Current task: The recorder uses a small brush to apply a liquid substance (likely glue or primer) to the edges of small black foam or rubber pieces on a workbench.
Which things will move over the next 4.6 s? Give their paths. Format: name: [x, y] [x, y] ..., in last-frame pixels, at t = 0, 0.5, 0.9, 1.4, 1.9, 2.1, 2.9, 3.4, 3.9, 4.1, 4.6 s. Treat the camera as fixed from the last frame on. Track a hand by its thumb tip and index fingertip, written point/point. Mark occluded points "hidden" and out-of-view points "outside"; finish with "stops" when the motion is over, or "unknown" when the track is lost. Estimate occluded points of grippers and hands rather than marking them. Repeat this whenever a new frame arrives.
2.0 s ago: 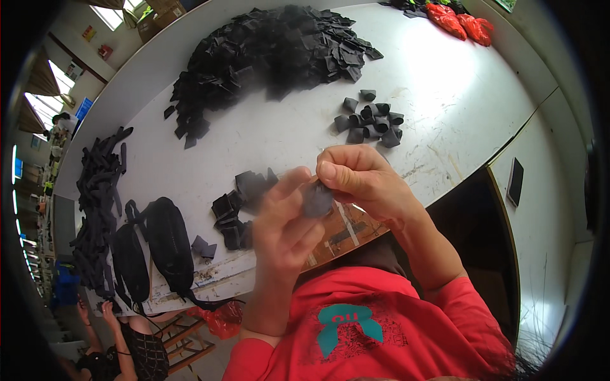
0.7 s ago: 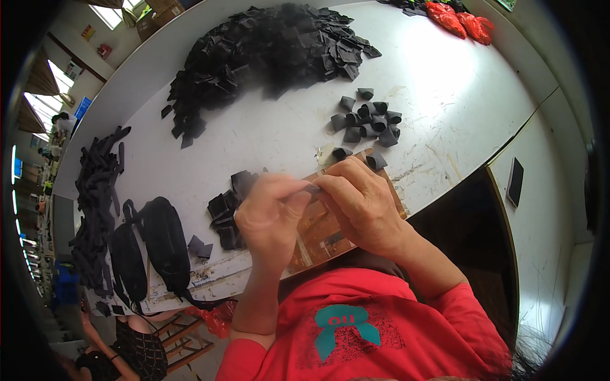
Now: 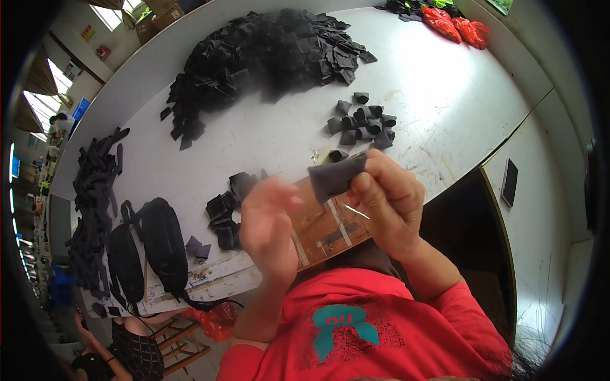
small black fabric sleeve: [335, 177] [325, 218] [326, 221] [378, 137] hidden hidden hidden hidden hidden hidden hidden
small black fabric sleeve: hidden hidden hidden hidden [286, 210] [302, 224] [320, 230] [324, 222] [322, 229] [318, 214] [313, 184]
left hand: [295, 211]/[283, 187] [315, 229]/[311, 225] [316, 233]/[312, 233] [275, 192]/[264, 192] [279, 209]/[280, 205] [295, 226]/[302, 221] [315, 235]/[315, 237] [317, 228]/[308, 222] [313, 227]/[309, 220] [296, 215]/[298, 202] [290, 187]/[298, 167]
right hand: [343, 182]/[343, 186] [338, 222]/[337, 230] [336, 225]/[338, 221] [383, 138]/[385, 136] [314, 234]/[317, 223] [309, 235]/[313, 225] [323, 243]/[325, 229] [336, 223]/[331, 219] [333, 221]/[331, 230] [327, 195]/[325, 210] [317, 166]/[320, 182]

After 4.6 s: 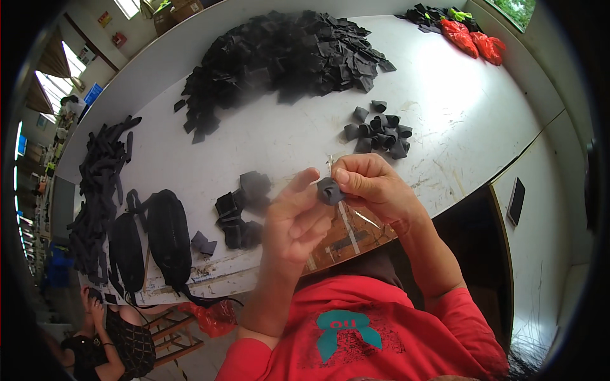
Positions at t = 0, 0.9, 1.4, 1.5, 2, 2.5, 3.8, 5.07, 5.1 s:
small black fabric sleeve: [329, 191] [334, 199] [318, 193] [316, 193] [319, 199] [328, 197] [333, 190] [343, 220] [343, 219]
left hand: [306, 192]/[315, 173] [326, 195]/[323, 182] [285, 189]/[292, 185] [284, 193]/[291, 189] [292, 202]/[298, 200] [328, 200]/[323, 187] [326, 192]/[326, 189] [335, 230]/[332, 231] [337, 231]/[333, 231]
right hand: [336, 173]/[337, 190] [335, 211]/[340, 187] [333, 209]/[339, 184] [331, 204]/[335, 180] [334, 204]/[338, 194] [340, 212]/[341, 187] [337, 200]/[341, 188] [353, 231]/[354, 223] [355, 230]/[356, 223]

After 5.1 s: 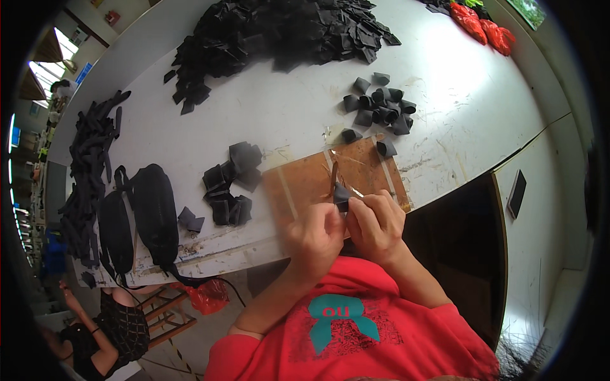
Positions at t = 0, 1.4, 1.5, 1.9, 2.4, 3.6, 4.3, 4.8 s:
small black fabric sleeve: hidden [310, 224] [316, 225] [325, 210] [329, 221] [330, 176] [341, 166] [314, 165]
left hand: [334, 209]/[330, 209] [301, 216]/[303, 212] [307, 217]/[309, 210] [324, 228]/[320, 221] [319, 226]/[316, 223] [308, 173]/[314, 151] [325, 164]/[329, 156] [281, 164]/[294, 155]
right hand: [354, 209]/[356, 202] [315, 222]/[316, 220] [320, 215]/[318, 220] [334, 206]/[328, 210] [326, 228]/[333, 214] [338, 148]/[341, 174] [329, 180]/[340, 163] [337, 178]/[343, 163]

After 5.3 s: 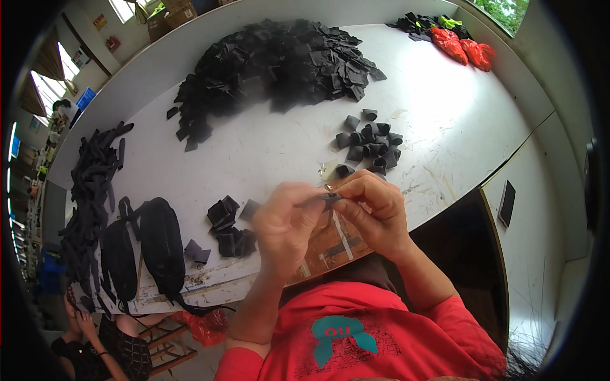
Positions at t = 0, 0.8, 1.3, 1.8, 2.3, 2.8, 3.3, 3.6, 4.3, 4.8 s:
small black fabric sleeve: [322, 200] [327, 206] [315, 199] [334, 229] hidden hidden hidden hidden hidden hidden
small black fabric sleeve: hidden hidden hidden hidden hidden [306, 254] [330, 252] [329, 256] [325, 238] [333, 237]
left hand: [319, 203]/[320, 191] [319, 205]/[319, 198] [309, 202]/[303, 186] [328, 242]/[324, 233] [259, 221]/[251, 220] [299, 239]/[300, 236] [303, 248]/[315, 247] [318, 249]/[319, 247] [316, 244]/[309, 235] [312, 235]/[313, 220]
right hand: [334, 206]/[340, 198] [334, 209]/[341, 204] [332, 203]/[341, 199] [346, 232]/[346, 240] [365, 204]/[360, 206] [312, 238]/[309, 238] [331, 231]/[329, 236] [328, 238]/[326, 237] [331, 239]/[333, 236] [340, 211]/[341, 229]

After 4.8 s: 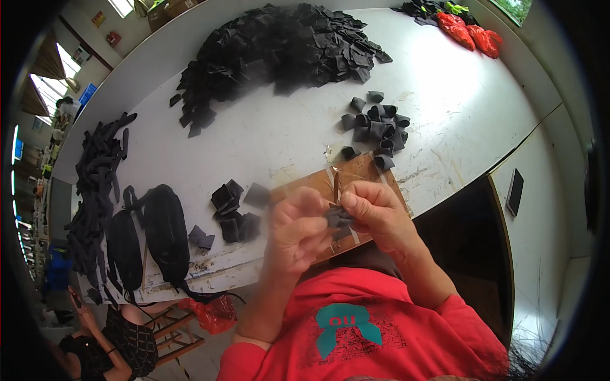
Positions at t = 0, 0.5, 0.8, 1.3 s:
small black fabric sleeve: [338, 220] [338, 190] [319, 177] [320, 179]
left hand: [316, 218]/[317, 202] [319, 174]/[309, 147] [302, 175]/[306, 167] [300, 173]/[301, 160]
right hand: [345, 193]/[346, 213] [334, 174]/[338, 175] [325, 210]/[343, 168] [332, 192]/[339, 181]

